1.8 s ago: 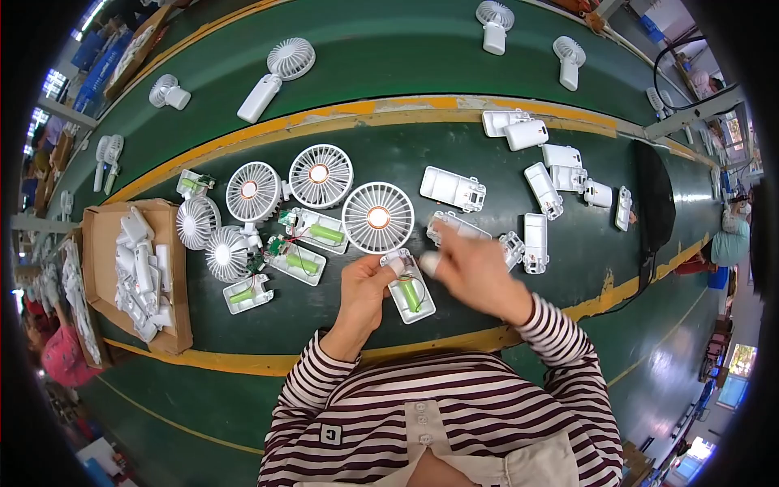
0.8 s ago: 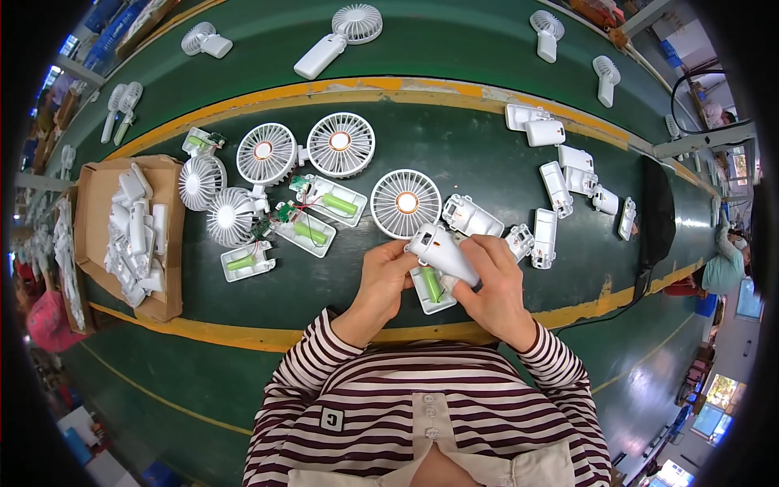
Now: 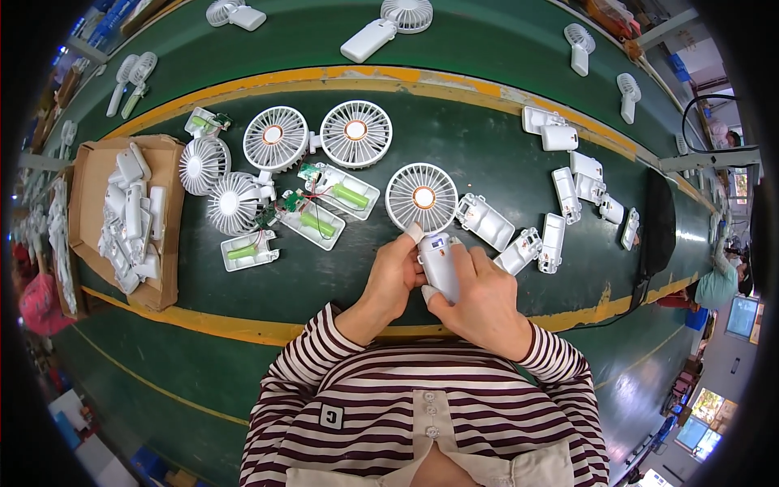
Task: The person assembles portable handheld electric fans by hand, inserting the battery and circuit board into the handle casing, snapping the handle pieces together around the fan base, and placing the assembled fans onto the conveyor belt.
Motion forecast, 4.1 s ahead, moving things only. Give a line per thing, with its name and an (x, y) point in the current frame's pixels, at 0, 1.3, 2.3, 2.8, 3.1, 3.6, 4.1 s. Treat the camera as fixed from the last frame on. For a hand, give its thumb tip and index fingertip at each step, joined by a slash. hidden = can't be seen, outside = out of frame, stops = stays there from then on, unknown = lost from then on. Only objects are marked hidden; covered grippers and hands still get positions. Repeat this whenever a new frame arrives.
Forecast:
white handheld fan with green battery: (430, 222) (438, 212) (581, 57) (624, 54) stops
white handheld fan with green battery: (139, 80) (139, 80) (139, 80) (139, 80) (139, 80) (205, 37) (264, 12)
white plastic handle cover: (441, 265) (451, 258) (584, 72) (656, 115) stops
left hand: (412, 223)/(438, 234) (424, 240)/(432, 218) (440, 249)/(442, 251) (438, 241)/(435, 249) (256, 94)/(258, 89) (223, 70)/(206, 72) (289, 37)/(292, 31)
right hand: (439, 291)/(456, 248) (418, 272)/(420, 252) (571, 80)/(588, 78) (436, 110)/(439, 76) (416, 243)/(415, 208) (429, 257)/(436, 234) (472, 217)/(479, 198)

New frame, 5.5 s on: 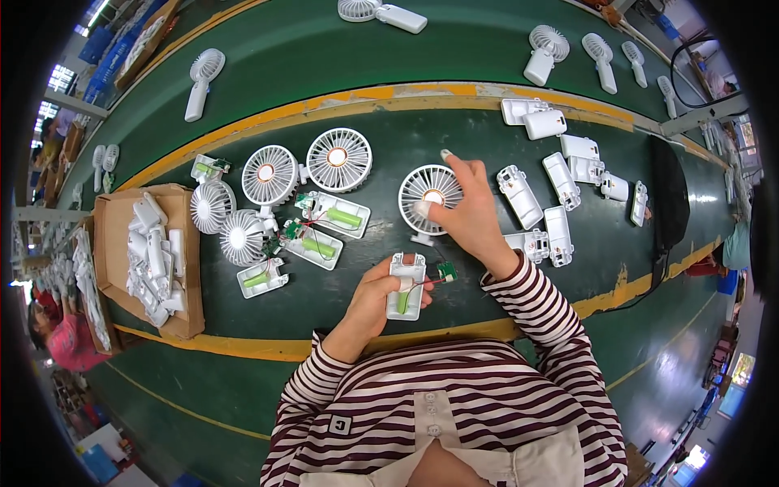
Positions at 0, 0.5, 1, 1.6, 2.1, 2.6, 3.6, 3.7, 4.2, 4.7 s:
white handheld fan with green battery: (421, 226) (420, 236) (384, 219) (416, 235) (420, 236) (412, 215) (410, 225) (406, 226) (409, 226) (413, 227)
left hand: (404, 285)/(420, 261) (423, 273)/(427, 254) (388, 236)/(400, 241) (416, 256)/(427, 256) (422, 257)/(433, 259) (404, 233)/(422, 228) (411, 226)/(431, 230) (409, 224)/(428, 230) (409, 230)/(428, 229) (412, 232)/(430, 234)
right hand: (429, 208)/(451, 158) (420, 221)/(430, 174) (441, 230)/(447, 199) (424, 271)/(414, 258) (427, 274)/(422, 263) (438, 270)/(437, 264) (460, 241)/(443, 231) (459, 241)/(442, 231) (454, 247)/(442, 234) (457, 252)/(442, 237)

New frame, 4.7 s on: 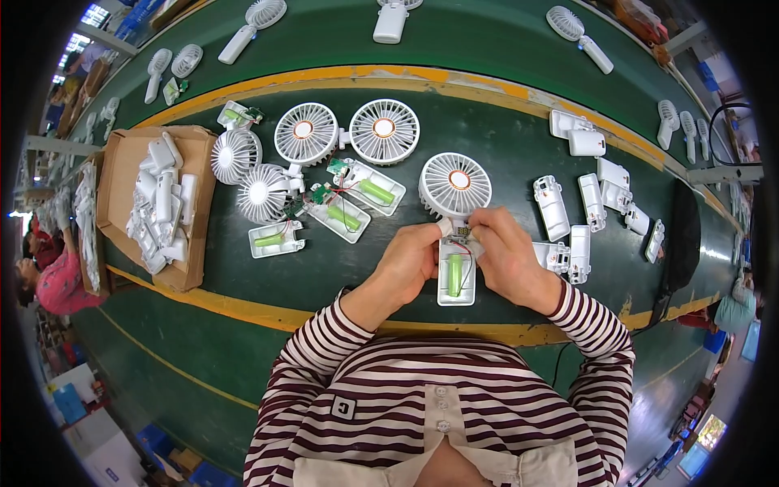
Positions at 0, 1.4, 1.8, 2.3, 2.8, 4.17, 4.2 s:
white plastic handle cover: (551, 208) (551, 208) (551, 208) (547, 205) (501, 223) (460, 266) (460, 266)
left hand: (443, 219)/(460, 225) (448, 232)/(452, 218) (449, 240)/(452, 222) (447, 239)/(456, 235) (450, 246)/(457, 243) (435, 223)/(460, 235) (438, 224)/(461, 236)
right hand: (484, 249)/(475, 231) (459, 252)/(475, 218) (456, 245)/(459, 219) (535, 229)/(556, 204) (500, 244)/(517, 205) (466, 295)/(478, 252) (465, 294)/(478, 252)

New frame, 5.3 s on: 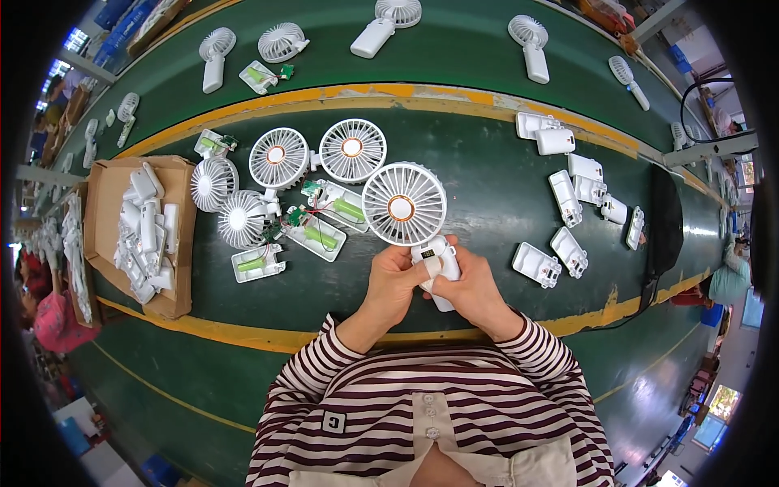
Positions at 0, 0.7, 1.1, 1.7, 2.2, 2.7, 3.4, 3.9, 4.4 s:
white handheld fan with green battery: (416, 230) (496, 40) (514, 29) stops
white handheld fan with green battery: (276, 52) (276, 52) (276, 52) (308, 29) (439, 160) (464, 197) (468, 203) (435, 230) (443, 226)
white plastic handle cover: (439, 272) (509, 64) (523, 49) stops
left hand: (437, 259)/(443, 236) (441, 252)/(444, 246) (449, 250)/(446, 254) (450, 247)/(446, 255) (388, 209)/(437, 219) (431, 268)/(454, 262) (427, 265)/(446, 267) (432, 275)/(431, 260) (428, 249)/(428, 241)
right hand: (427, 277)/(427, 261) (502, 86)/(517, 64) (420, 39)/(425, 29) (347, 69)/(354, 46) (429, 226)/(425, 177) (443, 211)/(474, 158) (481, 203)/(457, 172) (445, 229)/(442, 198) (445, 228)/(442, 197)

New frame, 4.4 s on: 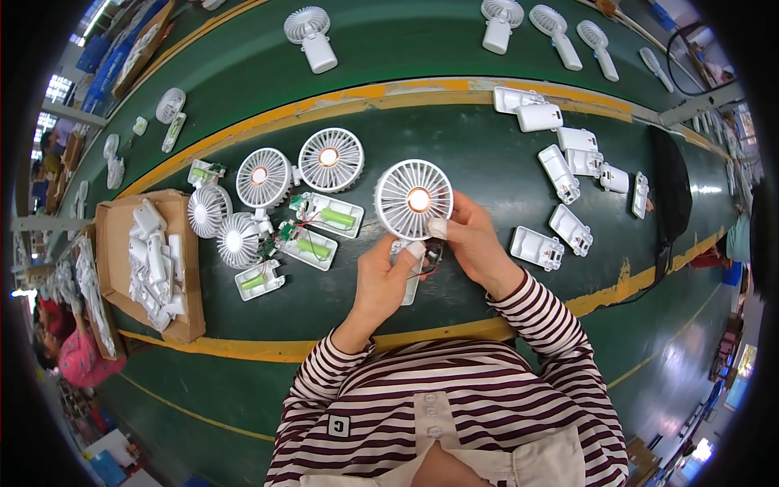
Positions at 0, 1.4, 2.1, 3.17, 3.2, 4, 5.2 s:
left hand: (418, 247)/(419, 238) (413, 249)/(429, 252) (413, 248)/(428, 251) (407, 226)/(426, 228) (407, 226)/(427, 228) (411, 228)/(430, 230) (430, 249)/(437, 242)
right hand: (430, 223)/(426, 192) (427, 268)/(411, 250) (428, 268)/(422, 255) (454, 244)/(445, 234) (455, 245)/(445, 235) (460, 242)/(446, 235) (450, 266)/(441, 248)

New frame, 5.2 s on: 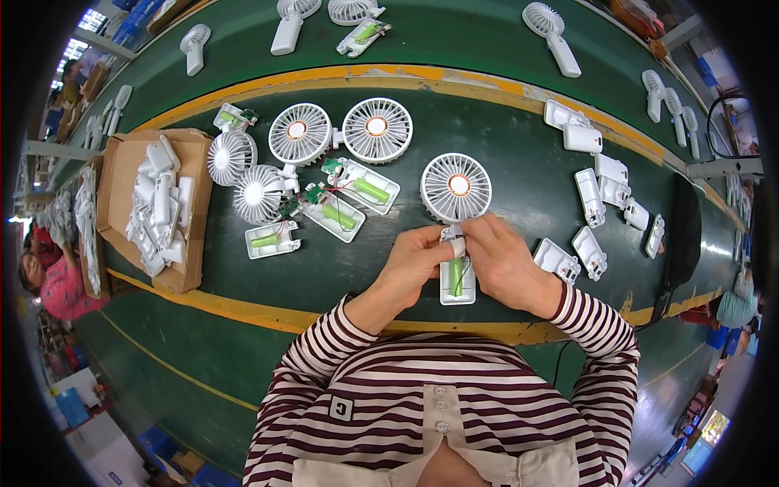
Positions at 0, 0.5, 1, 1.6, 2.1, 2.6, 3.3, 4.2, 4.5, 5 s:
white handheld fan with green battery: (456, 217) (458, 219) (462, 218) (463, 218) (443, 206) (448, 216) (450, 212) (439, 201) (438, 204) (437, 210)
white handheld fan with green battery: (357, 18) (357, 18) (357, 18) (357, 18) (357, 18) (357, 18) (496, 21) (338, 147) (334, 191) (334, 191)
left hand: (459, 242)/(464, 237) (456, 248)/(463, 242) (461, 247)/(467, 244) (460, 241)/(468, 237) (455, 230)/(460, 221) (457, 239)/(462, 229) (453, 233)/(460, 232) (432, 227)/(447, 226) (446, 229)/(455, 225) (444, 232)/(451, 228)
right hand: (475, 263)/(471, 243) (475, 265)/(471, 249) (481, 259)/(481, 249) (481, 254)/(484, 249) (467, 246)/(479, 216) (461, 243)/(464, 212) (472, 61)/(495, 37) (315, 241)/(295, 202) (433, 277)/(440, 241) (536, 270)/(544, 234)

